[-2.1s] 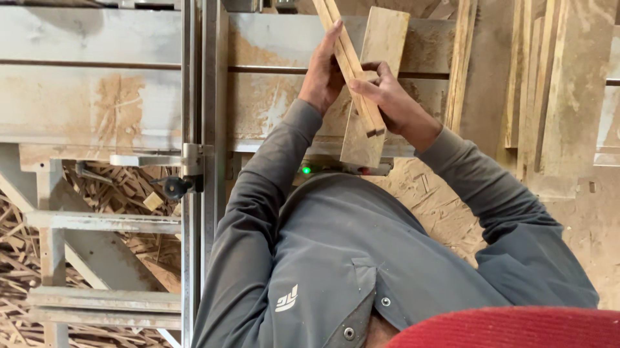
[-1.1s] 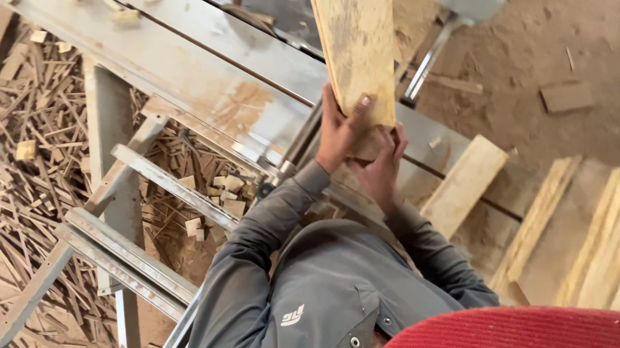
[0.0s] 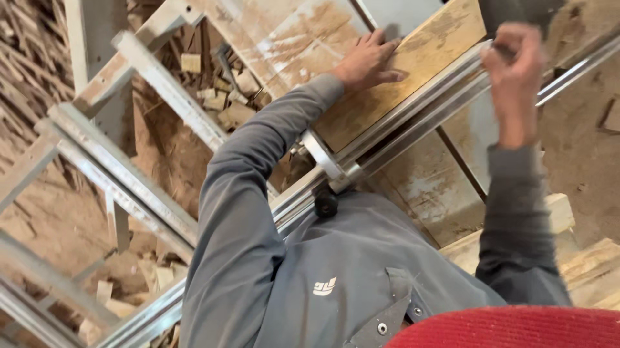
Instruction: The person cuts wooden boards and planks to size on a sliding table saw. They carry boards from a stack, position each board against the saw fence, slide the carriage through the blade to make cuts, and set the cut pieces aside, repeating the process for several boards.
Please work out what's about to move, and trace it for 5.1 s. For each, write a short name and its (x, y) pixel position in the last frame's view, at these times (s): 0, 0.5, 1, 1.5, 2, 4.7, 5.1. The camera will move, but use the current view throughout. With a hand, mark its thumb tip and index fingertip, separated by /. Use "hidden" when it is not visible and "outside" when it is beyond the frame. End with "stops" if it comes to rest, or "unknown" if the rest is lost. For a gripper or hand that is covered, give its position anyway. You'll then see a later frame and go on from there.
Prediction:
pair of wooden boards with orange grain: (407, 72) (399, 83) (400, 85) (399, 85) (400, 80) (390, 81) (387, 79)
left hand: (405, 79)/(405, 33) (372, 98)/(373, 72) (337, 118)/(340, 100) (335, 115)/(343, 98) (317, 115)/(331, 107) (328, 97)/(330, 71) (358, 82)/(348, 76)
right hand: (486, 56)/(501, 38) (460, 31)/(471, 21) (464, 33)/(475, 25) (466, 36)/(475, 30) (456, 35)/(470, 18) (452, 53)/(475, 37) (358, 130)/(364, 129)

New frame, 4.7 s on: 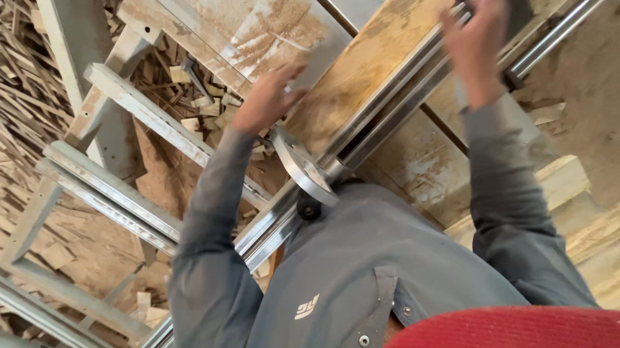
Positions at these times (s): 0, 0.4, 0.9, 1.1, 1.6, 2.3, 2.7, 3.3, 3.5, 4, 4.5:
pair of wooden boards with orange grain: (366, 66) (364, 64) (330, 35) (301, 11) outside (296, 11) (337, 50) (433, 30) (382, 26) (379, 49) (367, 71)
metal sliding saw carriage with fence: (397, 97) (402, 95) (365, 61) (340, 36) outside (333, 46) (375, 78) (388, 107) stops
left hand: (306, 94)/(303, 66) (338, 71)/(327, 66) (307, 41)/(297, 31) (285, 19)/(275, 8) outside (284, 15)/(274, 7) (336, 51)/(319, 17) (365, 40)/outside outside/(359, 13) (335, 86)/(345, 45) (327, 98)/(323, 71)
right hand: (427, 25)/(448, 3) (339, 124)/(345, 122) (306, 91)/(307, 89) (281, 69)/(282, 66) (213, 18)/(215, 15) (271, 76)/(276, 76) (317, 109)/(318, 108) (402, 55)/(415, 22) (389, 49)/(390, 15) unknown

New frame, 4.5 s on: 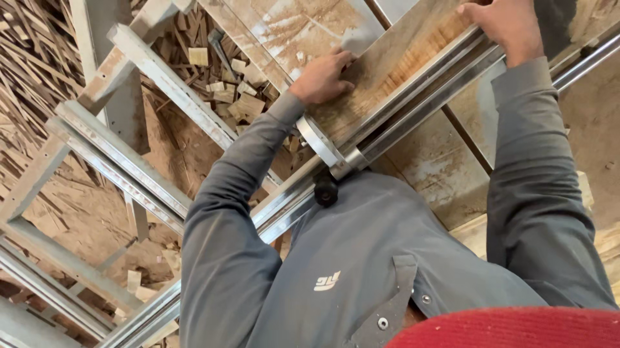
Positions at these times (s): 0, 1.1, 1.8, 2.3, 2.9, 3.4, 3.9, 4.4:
pair of wooden boards with orange grain: (397, 66) (393, 57) (390, 62) (384, 55) (377, 48) (383, 12) (495, 202) (485, 199)
single pale wooden plank: (510, 208) (510, 208) (510, 208) (510, 208) (510, 208) (510, 208) (455, 225) (483, 215)
metal sliding saw carriage with fence: (421, 95) (429, 87) (429, 91) (418, 85) (412, 81) (415, 88) stops
left hand: (354, 88)/(353, 61) (371, 76)/(353, 50) (368, 72)/(344, 50) (366, 60)/(341, 39) (363, 63)/(357, 23) (374, 18)/(353, 12) (487, 200)/(473, 198) (476, 204)/(478, 193)
right hand: (462, 9)/outside (370, 114)/(378, 101) (382, 106)/(384, 105) (372, 100)/(376, 98) (369, 102)/(374, 103) (409, 157)/(423, 149) (456, 238)/(469, 238) (436, 243)/(446, 235)

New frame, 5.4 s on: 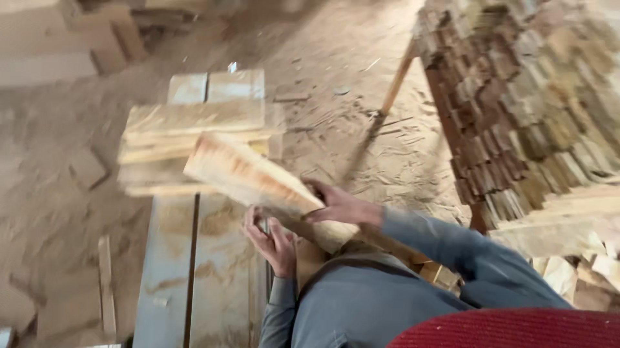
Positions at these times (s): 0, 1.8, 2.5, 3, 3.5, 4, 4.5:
bunch of brownish-yellow wooden boards: (199, 119) (199, 119) (199, 119) (173, 115) (164, 113) (105, 172) (113, 295)
left hand: (271, 220)/(250, 209) (371, 184)/(369, 176) (320, 213)/(318, 226) (268, 234)/(277, 235) (251, 227)/(264, 236) (198, 190)/(139, 210) (196, 297)/(144, 344)
right hand: (307, 221)/(302, 179) (557, 229)/(550, 234) (403, 209)/(406, 207) (250, 129)/(231, 90) (235, 134)/(207, 101) (249, 131)/(212, 110) (199, 175)/(171, 177)

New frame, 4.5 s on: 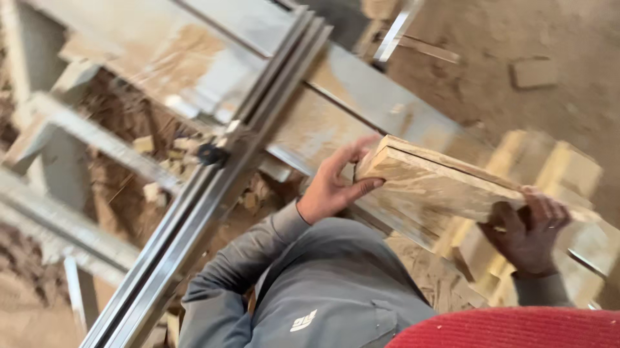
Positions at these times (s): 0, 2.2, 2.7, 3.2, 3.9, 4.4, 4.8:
bunch of brownish-yellow wooden boards: (465, 184) (279, 76) (281, 80) (284, 56) (264, 59) (246, 58) (264, 50)
left hand: (384, 185)/(378, 129) (233, 124)/(224, 112) (241, 113)/(230, 96) (248, 101)/(244, 86) (212, 131)/(216, 110) (212, 117)/(206, 100) (215, 119)/(209, 95)
right hand: (480, 219)/(500, 202) (299, 45)/(296, 30) (301, 33)/(304, 23) (280, 29)/(282, 17) (279, 29)/outside unknown

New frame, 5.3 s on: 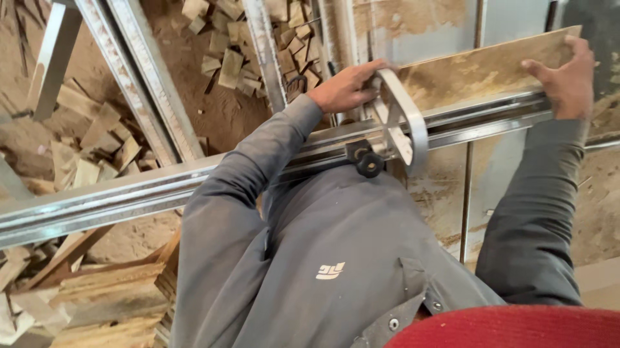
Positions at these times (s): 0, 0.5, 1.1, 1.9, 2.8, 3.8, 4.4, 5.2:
bunch of brownish-yellow wooden boards: (484, 75) (468, 86) (473, 76) (462, 86) (460, 77) (499, 66) (466, 76) (463, 81)
metal flip stop with black knob: (401, 118) (372, 116) stops
left hand: (376, 93)/(400, 69) (420, 57)/(433, 29) (431, 66)/(431, 47) (434, 65)/(436, 46) (448, 67)/(446, 55) (423, 66)/(449, 45) (384, 84)/(403, 60) (415, 84)/(423, 60)
right hand: (517, 64)/(565, 31) (470, 97)/(509, 75) (415, 120)/(418, 115) (407, 123)/(412, 118) (412, 115)/(422, 109) (565, 64)/(601, 48) (539, 62)/(541, 58) (511, 81)/(546, 67)

